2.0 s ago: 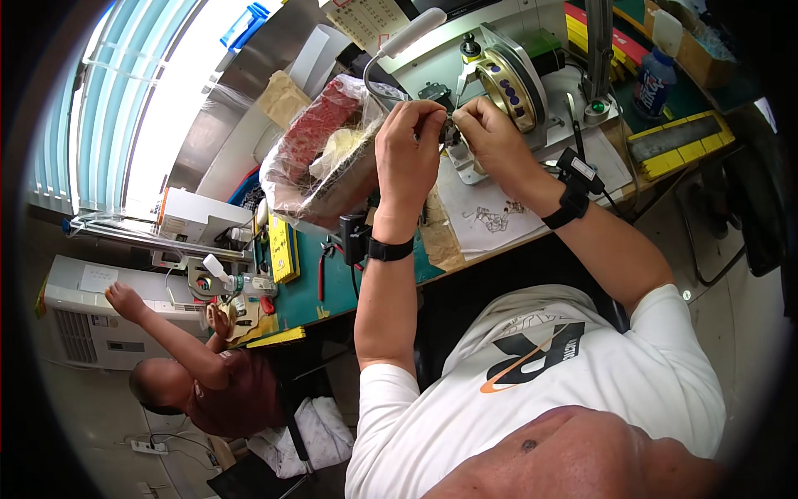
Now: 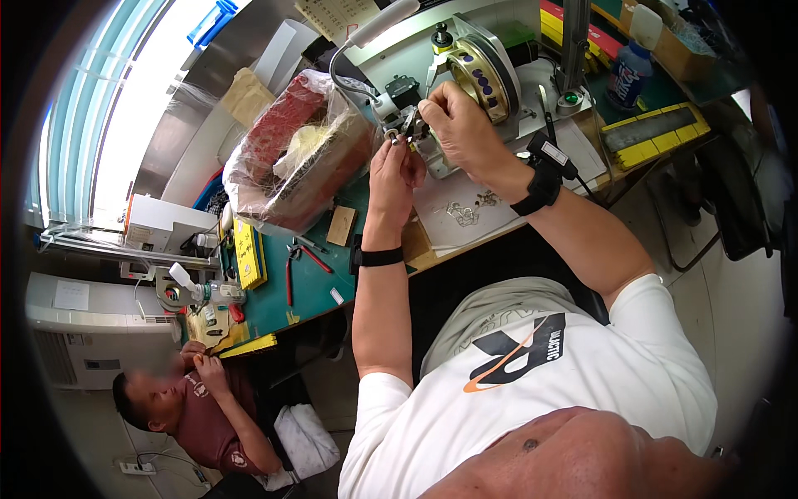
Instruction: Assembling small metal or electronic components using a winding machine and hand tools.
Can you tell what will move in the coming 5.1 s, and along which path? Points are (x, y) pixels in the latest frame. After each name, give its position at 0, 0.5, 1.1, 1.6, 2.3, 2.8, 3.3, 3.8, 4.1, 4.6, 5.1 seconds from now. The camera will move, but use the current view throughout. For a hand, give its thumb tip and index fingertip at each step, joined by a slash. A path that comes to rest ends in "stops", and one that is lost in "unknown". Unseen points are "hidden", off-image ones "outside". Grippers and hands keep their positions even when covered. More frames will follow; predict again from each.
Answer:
left hand: (397, 134)/(412, 149) (402, 136)/(409, 137) (414, 132)/(405, 135) (483, 136)/(489, 124) (466, 91)/(460, 79) (443, 82)/(439, 79) (395, 121)/(385, 120) (397, 145)/(391, 140) (397, 113)/(412, 98) (407, 110)/(411, 108) (403, 99)/(409, 96)
right hand: (418, 103)/(426, 111) (428, 120)/(429, 129) (564, 89)/(552, 98) (523, 148)/(529, 133) (488, 83)/(477, 78) (495, 82)/(487, 76) (498, 155)/(499, 141) (476, 170)/(480, 160) (449, 149)/(443, 135) (430, 110)/(424, 121) (426, 107)/(422, 115)

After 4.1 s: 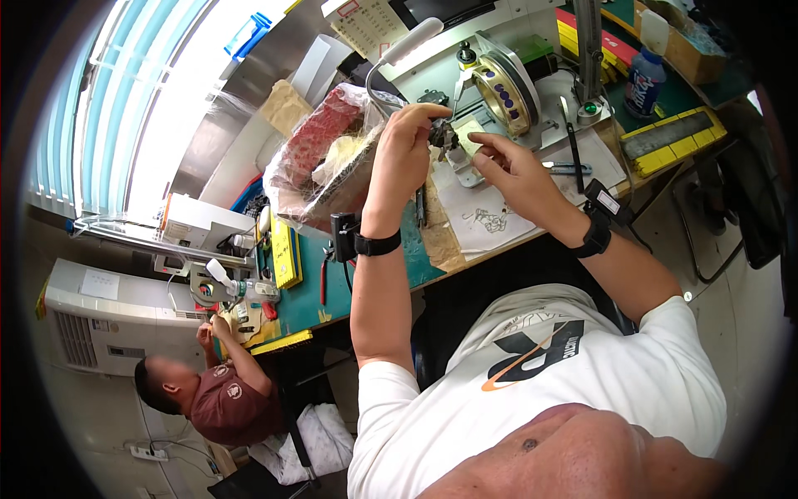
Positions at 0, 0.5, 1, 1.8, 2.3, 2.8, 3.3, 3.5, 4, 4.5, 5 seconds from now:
left hand: (427, 126)/(440, 112) (436, 123)/(439, 122) (432, 113)/(438, 110) (452, 134)/(448, 131) stops
right hand: (476, 160)/(471, 147) (458, 123)/(452, 134) (454, 121)/(450, 128) (509, 185)/(518, 176) (525, 180)/(533, 184) (515, 162)/(522, 164) (514, 167)/(520, 164) (540, 156)/(545, 141) (587, 130)/(590, 101) (584, 153)/(579, 137) (571, 171)/(573, 160)

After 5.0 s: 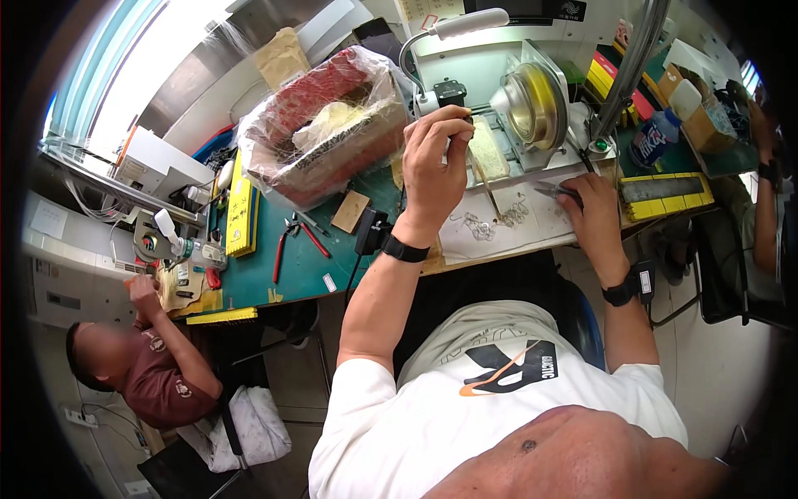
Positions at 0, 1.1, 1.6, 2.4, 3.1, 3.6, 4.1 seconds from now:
blue-grey thread snips: (557, 191) (576, 144) (575, 144) (576, 143) (575, 156) (586, 167) (493, 179)
left hand: (465, 132)/(469, 127) (466, 132)/(471, 128) (466, 131)/(472, 127) (466, 132)/(471, 128) (459, 132)/(463, 129) (456, 114)/(454, 114) (445, 119)/(446, 117)
right hand: (564, 196)/(569, 186) (587, 152)/(582, 153) (583, 152)/(579, 153) (583, 153)/(578, 154) (573, 158)/(572, 155) (582, 163)/(575, 162) (513, 157)/(485, 183)

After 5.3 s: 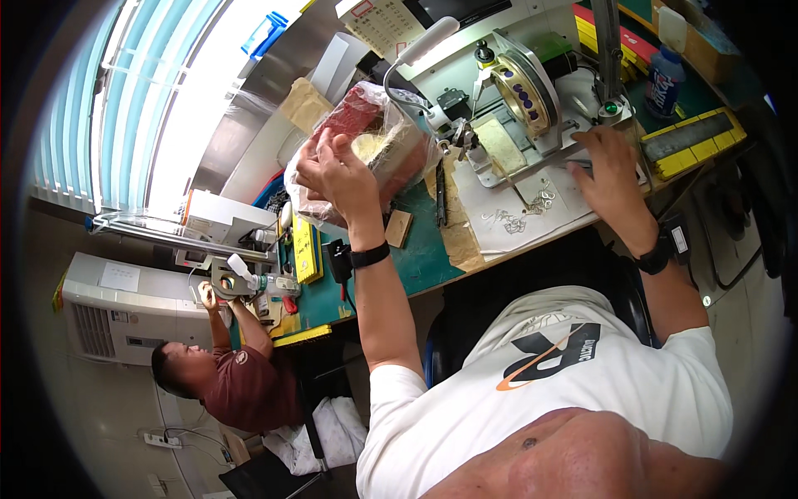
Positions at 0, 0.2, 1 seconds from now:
left hand: (336, 139)/(336, 139) (338, 141)/(341, 133) (357, 485)/(359, 464)

